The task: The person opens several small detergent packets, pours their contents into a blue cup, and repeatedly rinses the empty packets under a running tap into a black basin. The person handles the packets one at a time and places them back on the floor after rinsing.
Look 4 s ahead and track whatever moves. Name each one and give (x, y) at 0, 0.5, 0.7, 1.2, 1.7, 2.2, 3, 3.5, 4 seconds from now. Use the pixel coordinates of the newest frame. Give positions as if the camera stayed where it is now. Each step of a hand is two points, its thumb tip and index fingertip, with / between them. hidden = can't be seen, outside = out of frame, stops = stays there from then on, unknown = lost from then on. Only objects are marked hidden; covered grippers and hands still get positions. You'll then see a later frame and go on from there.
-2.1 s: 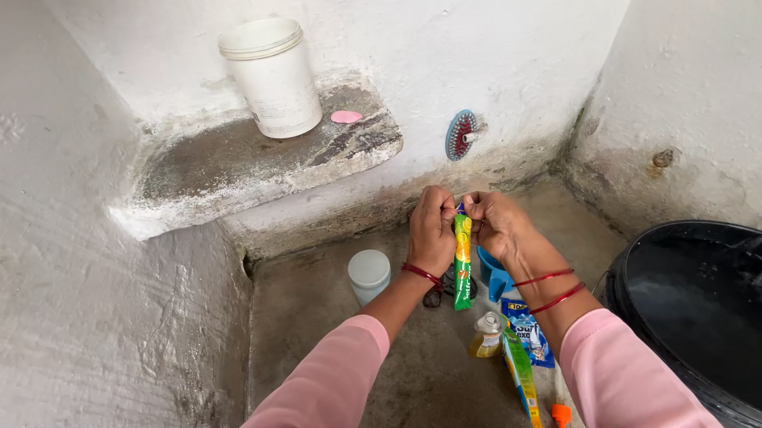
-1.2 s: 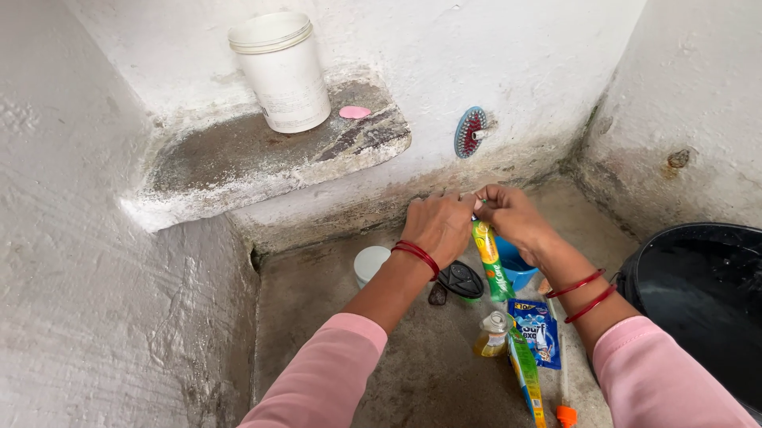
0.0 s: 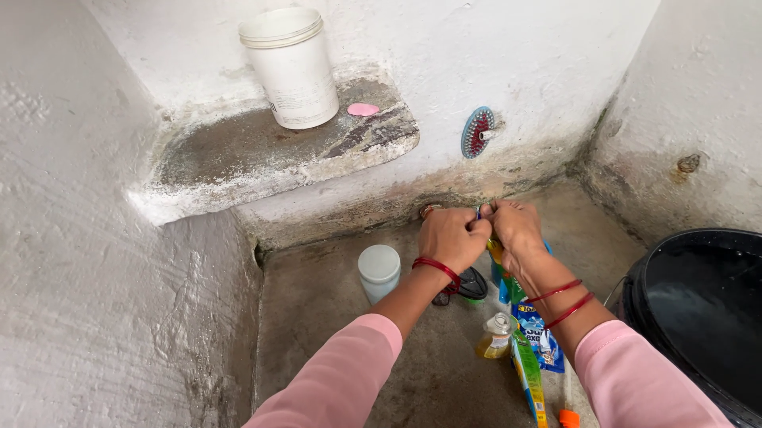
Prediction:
green and yellow sachet: (499, 258) (495, 258) (496, 263) (460, 286) (456, 303) (459, 298) (470, 281) (471, 252) (477, 269)
left hand: (480, 221)/(473, 233) (469, 220)/(465, 234) (475, 230)/(467, 237) (446, 249)/(441, 257) (439, 265)/(439, 267) (441, 261)/(437, 265) (438, 257)/(431, 262) (414, 273)/(400, 280) (446, 238)/(451, 227)
right hand: (487, 206)/(485, 208) (485, 214)/(480, 215) (483, 222)/(480, 216) (455, 238)/(450, 248) (447, 250)/(445, 256) (446, 240)/(447, 244) (479, 223)/(473, 237) (490, 206)/(470, 218) (467, 251)/(475, 213)

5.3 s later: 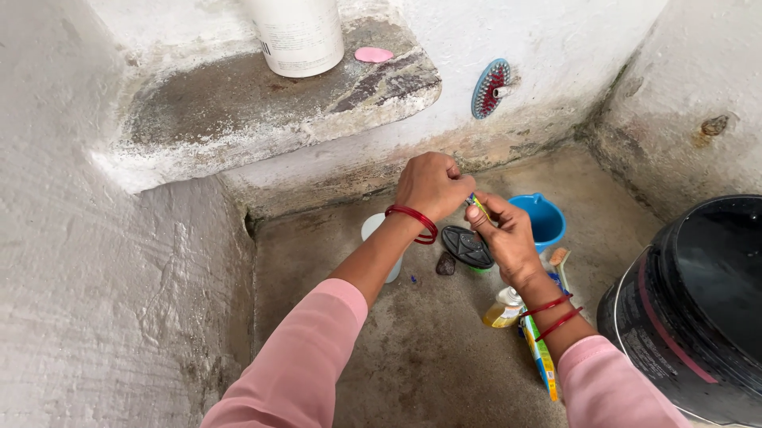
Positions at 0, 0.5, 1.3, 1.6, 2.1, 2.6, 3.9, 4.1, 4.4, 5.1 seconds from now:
green and yellow sachet: (482, 213) (480, 204) (477, 206) (465, 194) (446, 221) (463, 236) (472, 227) (453, 226) (480, 215) (497, 194)
left hand: (466, 181)/(454, 187) (461, 168)/(457, 172) (458, 188)/(450, 188) (454, 188)/(444, 191) (454, 195)/(447, 193) (457, 202)/(452, 201) (480, 194)/(470, 194) (477, 196)/(467, 195) (474, 191)/(469, 193) (467, 168)/(465, 160)
right hand: (468, 209)/(464, 196) (469, 209)/(469, 194) (459, 210)/(467, 193) (464, 202)/(483, 171) (459, 199)/(460, 195) (468, 203)/(473, 193) (474, 204)/(488, 187) (471, 205)/(486, 195) (478, 206)/(484, 183) (477, 201)/(481, 193)

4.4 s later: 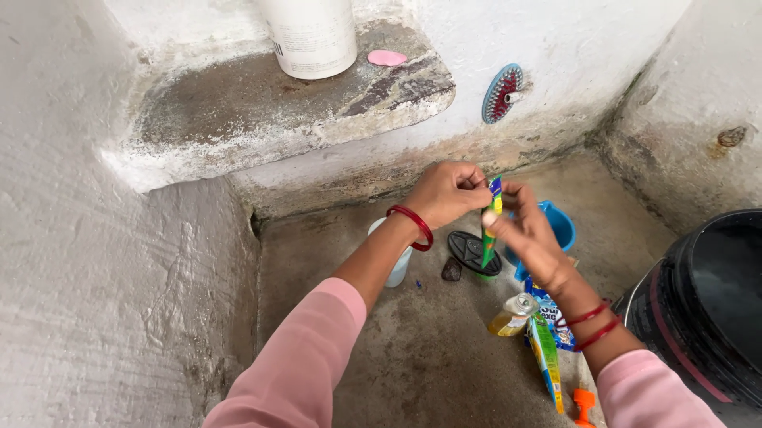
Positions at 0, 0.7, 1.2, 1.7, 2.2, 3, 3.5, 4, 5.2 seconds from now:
green and yellow sachet: (492, 222) (509, 201) (504, 199) (505, 210) (497, 215) (553, 270) (551, 302) (543, 298) (523, 264)
left hand: (487, 198)/(481, 200) (480, 175)/(479, 166) (495, 169)/(491, 168) (492, 185)/(494, 170) (484, 180)/(482, 177) (495, 287)/(505, 269) (513, 287)/(521, 277) (517, 288)/(522, 284) (515, 213)/(521, 205)
right hand: (489, 213)/(497, 190) (488, 208)/(492, 200) (481, 212)/(496, 200) (506, 193)/(485, 200) (501, 193)/(481, 200) (552, 287)/(555, 264) (554, 319)/(554, 296) (559, 318)/(556, 300) (523, 239)/(503, 233)

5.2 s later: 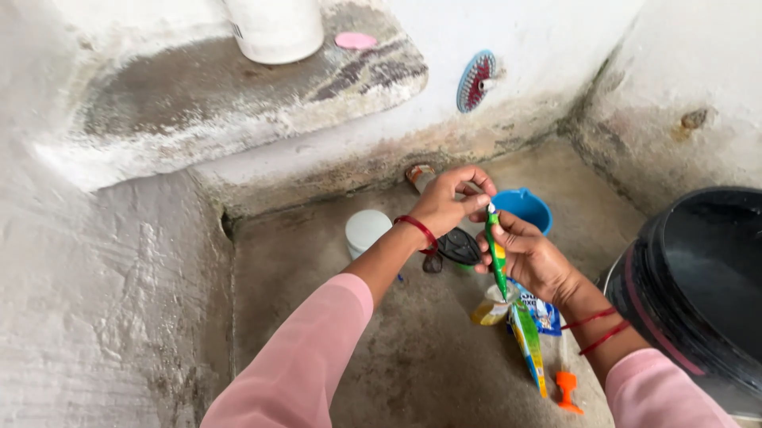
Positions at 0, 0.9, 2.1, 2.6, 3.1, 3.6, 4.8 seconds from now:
green and yellow sachet: (497, 251) (527, 276) (527, 283) (525, 284) (521, 286) (532, 279) (530, 282)
left hand: (486, 200)/(491, 192) (495, 267)/(499, 259) (497, 275)/(498, 271) stops
right hand: (495, 226)/(475, 221) (525, 290)/(530, 275) (516, 292)/(525, 285) (514, 292)/(523, 287) (528, 304)/(530, 284) (557, 288)/(556, 276) (556, 292)/(559, 286)

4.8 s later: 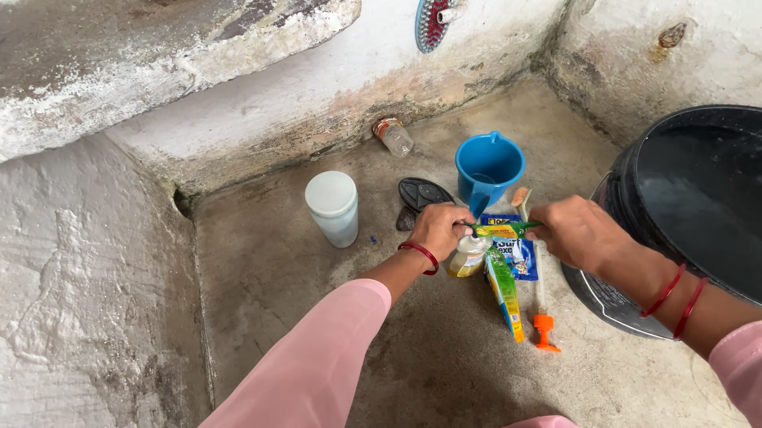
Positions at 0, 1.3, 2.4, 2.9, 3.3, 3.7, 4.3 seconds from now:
right hand: (530, 236)/(534, 231) (512, 232)/(518, 227) (504, 235)/(510, 226) (504, 232)/(508, 227) (502, 235)/(506, 227) (498, 238)/(501, 229) (497, 239)/(500, 229)

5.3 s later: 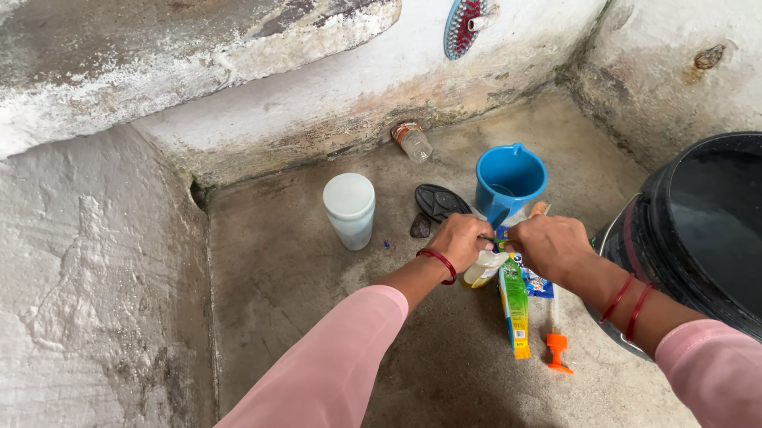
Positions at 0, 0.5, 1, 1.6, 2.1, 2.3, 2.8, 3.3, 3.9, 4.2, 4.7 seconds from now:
green and yellow sachet: (504, 245) (502, 244) (499, 244) (508, 244) (532, 246) (529, 243) (516, 243) (512, 242) (510, 241) (506, 243) (503, 240)
left hand: (489, 244)/(491, 240) (489, 244)/(491, 239) (489, 242)/(492, 239) (489, 245)/(491, 239) (486, 242)/(491, 237) (484, 241)/(490, 237) (485, 241)/(490, 237) (485, 239)/(488, 236) (488, 242)/(492, 235) (489, 240)/(493, 234) (477, 241)/(492, 223)
right hand: (512, 252)/(510, 247) (507, 252)/(507, 245) (506, 252)/(505, 246) (511, 254)/(511, 245) (568, 258)/(561, 251) (563, 256)/(562, 247) (528, 250)/(529, 238) (521, 255)/(520, 241) (515, 255)/(510, 238) (513, 252)/(512, 242) (507, 248)/(506, 236)

